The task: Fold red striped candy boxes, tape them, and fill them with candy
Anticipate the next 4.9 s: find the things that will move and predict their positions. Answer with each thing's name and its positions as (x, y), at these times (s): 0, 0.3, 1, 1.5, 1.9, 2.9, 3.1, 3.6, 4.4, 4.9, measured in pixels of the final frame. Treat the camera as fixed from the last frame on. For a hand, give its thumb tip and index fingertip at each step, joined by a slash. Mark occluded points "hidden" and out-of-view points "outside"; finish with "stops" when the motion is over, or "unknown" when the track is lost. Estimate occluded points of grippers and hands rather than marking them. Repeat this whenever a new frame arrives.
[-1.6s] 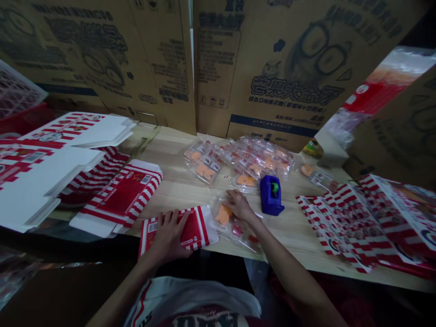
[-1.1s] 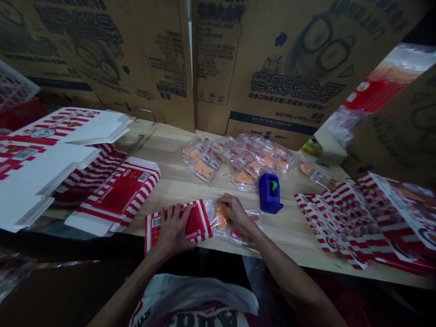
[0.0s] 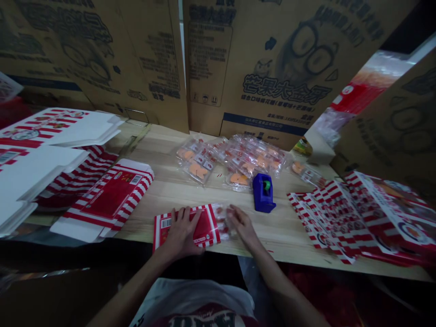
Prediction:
red striped candy box: (187, 228) (189, 220) (210, 253) (210, 259) (208, 257) (198, 262) stops
left hand: (198, 248)/(200, 210) (203, 233)/(190, 200) (199, 236)/(196, 211) (203, 232)/(204, 232) (201, 229)/(202, 229) (187, 230)/(186, 223) (187, 231)/(190, 232) (185, 226)/(184, 230) (192, 228)/(194, 228) (196, 225)/(196, 229)
right hand: (229, 213)/(228, 205) (223, 221)/(228, 221) (226, 228)/(226, 215) (227, 230)/(225, 232) (224, 231)/(221, 227) (214, 229)/(207, 227) (210, 227)/(208, 232) (206, 225)/(209, 229) (262, 206)/(263, 201) (275, 204)/(271, 205)

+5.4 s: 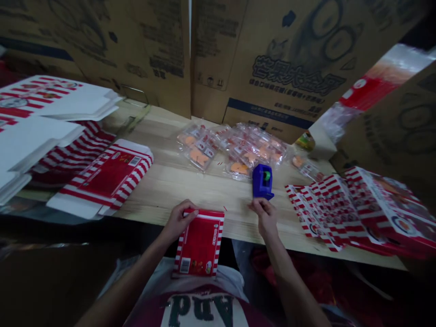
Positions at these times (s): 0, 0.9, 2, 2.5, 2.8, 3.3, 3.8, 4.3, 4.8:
red striped candy box: (200, 243) (205, 248) (374, 175) outside stops
red striped candy box: (104, 177) (104, 177) (104, 177) (108, 178) (110, 179) (189, 182) (203, 217) (200, 228) (200, 229)
left hand: (198, 210)/(197, 213) (209, 220)/(209, 220) unknown
right hand: (254, 198)/(254, 203) (215, 225)/(215, 221) (419, 190)/(403, 176) unknown

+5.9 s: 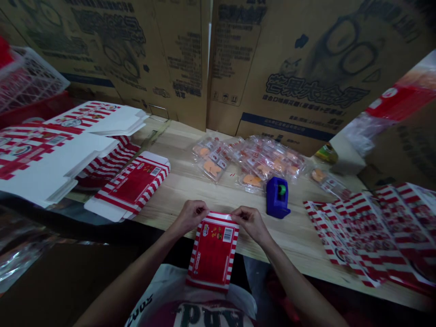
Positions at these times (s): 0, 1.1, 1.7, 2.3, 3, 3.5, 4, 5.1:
red striped candy box: (213, 251) (213, 251) (190, 243) (185, 252) (199, 222) (198, 224) (190, 212) (195, 218)
clear candy packet: (213, 164) (213, 164) (213, 164) (213, 164) (213, 167) (205, 165) (248, 211) (250, 228)
left hand: (209, 211)/(208, 216) (210, 219)/(210, 215) (215, 208)/(215, 208) (217, 224)/(217, 222) (172, 211)/(168, 206) (192, 256)/(213, 214) (198, 230)/(201, 197) (202, 240)/(210, 204)
right hand: (231, 216)/(233, 219) (286, 211)/(280, 213) (254, 217)/(254, 222) (214, 231)/(220, 228) (203, 161)/(200, 160) (195, 157)/(194, 156) (255, 180)/(248, 171) (228, 210)/(220, 209)

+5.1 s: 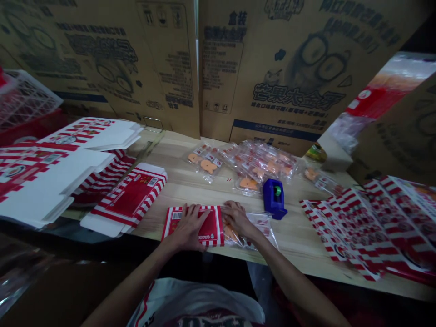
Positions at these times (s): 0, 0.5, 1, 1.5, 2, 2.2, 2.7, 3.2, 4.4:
red striped candy box: (193, 226) (198, 229) (197, 228) (204, 228) (214, 258) (214, 260) (212, 260) (214, 258) (213, 264)
clear candy packet: (249, 231) (234, 226) (220, 222) hidden hidden hidden hidden hidden hidden
left hand: (202, 248)/(208, 210) (207, 247)/(209, 209) (205, 246)/(208, 209) (216, 231)/(199, 201) (205, 235)/(206, 221) (207, 236)/(207, 234) (205, 224)/(199, 232) (209, 233)/(207, 232) (205, 227)/(205, 233)

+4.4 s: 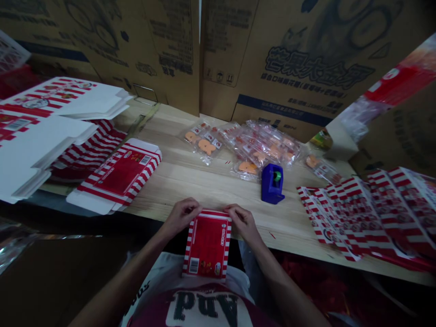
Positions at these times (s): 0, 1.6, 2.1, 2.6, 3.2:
left hand: (202, 210)/(201, 215) (208, 215)/(206, 210) (209, 214)/(206, 209) (212, 215)/(209, 211) (220, 219)/(218, 214)
right hand: (228, 213)/(225, 217) (270, 202)/(273, 196) unknown

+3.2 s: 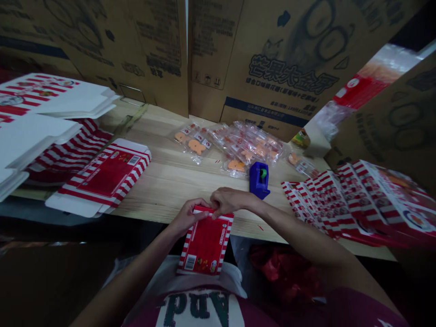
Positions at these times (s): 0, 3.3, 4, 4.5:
red striped candy box: (206, 241) hidden (400, 179) hidden
red striped candy box: (104, 176) (107, 172) (198, 197) (201, 205)
left hand: (211, 214)/(209, 210) (124, 185)/(100, 149) (192, 202)/(185, 179) unknown
right hand: (214, 217)/(219, 211) (213, 212)/(210, 210) (208, 200)/(207, 188) (216, 193)/(212, 188)

